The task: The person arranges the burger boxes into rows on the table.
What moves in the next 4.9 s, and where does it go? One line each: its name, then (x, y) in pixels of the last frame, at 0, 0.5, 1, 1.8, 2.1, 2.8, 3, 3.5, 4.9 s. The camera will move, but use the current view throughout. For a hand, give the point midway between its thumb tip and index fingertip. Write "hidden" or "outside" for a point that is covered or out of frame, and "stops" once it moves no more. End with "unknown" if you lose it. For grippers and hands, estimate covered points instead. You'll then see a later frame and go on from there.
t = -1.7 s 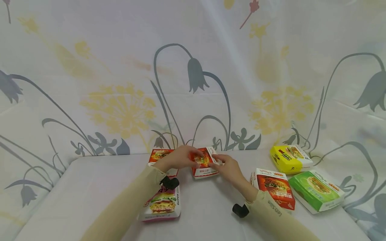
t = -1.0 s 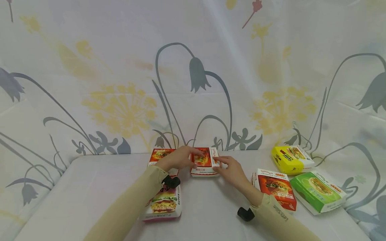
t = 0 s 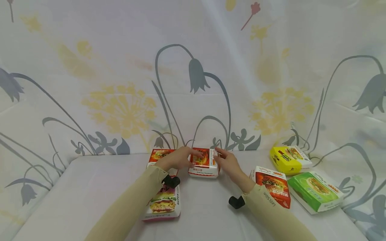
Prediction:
right hand: (217, 152) (218, 155) (218, 158) (214, 165) (214, 166) (215, 165) (214, 165) (215, 165) (248, 165)

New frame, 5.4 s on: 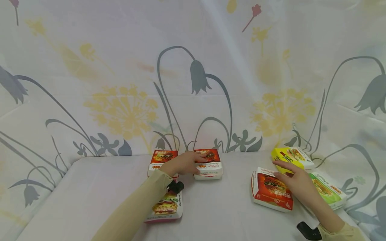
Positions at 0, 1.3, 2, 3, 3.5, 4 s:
red and white burger box: (272, 189) (257, 196) (233, 201) (217, 199) stops
left hand: (206, 167) (207, 165) (206, 164) (206, 164) (206, 180) (208, 194)
right hand: (273, 166) (257, 181) (233, 184) (218, 182) stops

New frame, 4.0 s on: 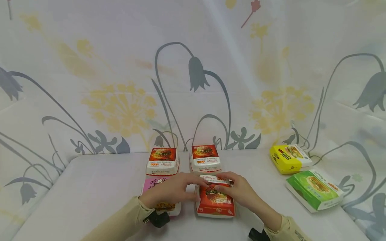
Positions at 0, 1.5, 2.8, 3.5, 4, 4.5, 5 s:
right hand: (216, 181) (224, 183) (227, 183) (230, 184) (228, 185) (223, 188) (222, 186)

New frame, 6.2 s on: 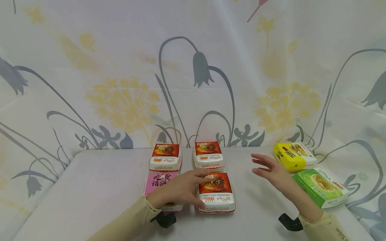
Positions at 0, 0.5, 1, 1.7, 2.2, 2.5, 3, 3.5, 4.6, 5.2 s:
yellow and white burger box: (294, 157) (294, 157) (294, 157) (293, 157) (285, 158) (273, 159) (257, 159) (250, 159) stops
right hand: (253, 161) (283, 148) (301, 142) (301, 150) (292, 152) (280, 153) (264, 154) (258, 155) stops

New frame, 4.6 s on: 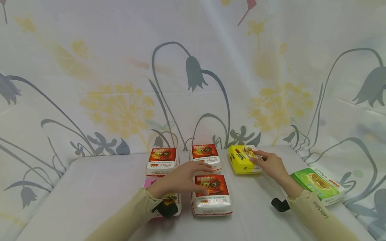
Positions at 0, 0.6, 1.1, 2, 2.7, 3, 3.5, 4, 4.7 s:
left hand: (214, 181) (228, 154) (238, 153) (239, 157) (243, 158) (242, 159) (241, 161) stops

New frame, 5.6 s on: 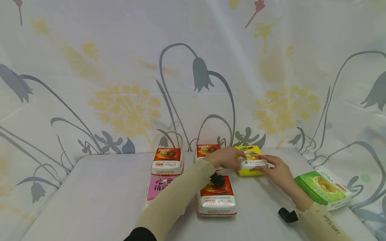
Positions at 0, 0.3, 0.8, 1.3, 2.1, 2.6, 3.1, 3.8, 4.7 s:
green and white burger box: (323, 189) (323, 189) (323, 189) (320, 191) (304, 191) (290, 193) (282, 194) (274, 194) (269, 194)
left hand: (245, 163) (245, 164) (245, 164) (243, 164) (243, 166) (244, 166) (244, 165) (248, 163) (257, 188)
right hand: (258, 161) (267, 159) (303, 165) (326, 176) (309, 178) (296, 179) (287, 181) (278, 181) (274, 182)

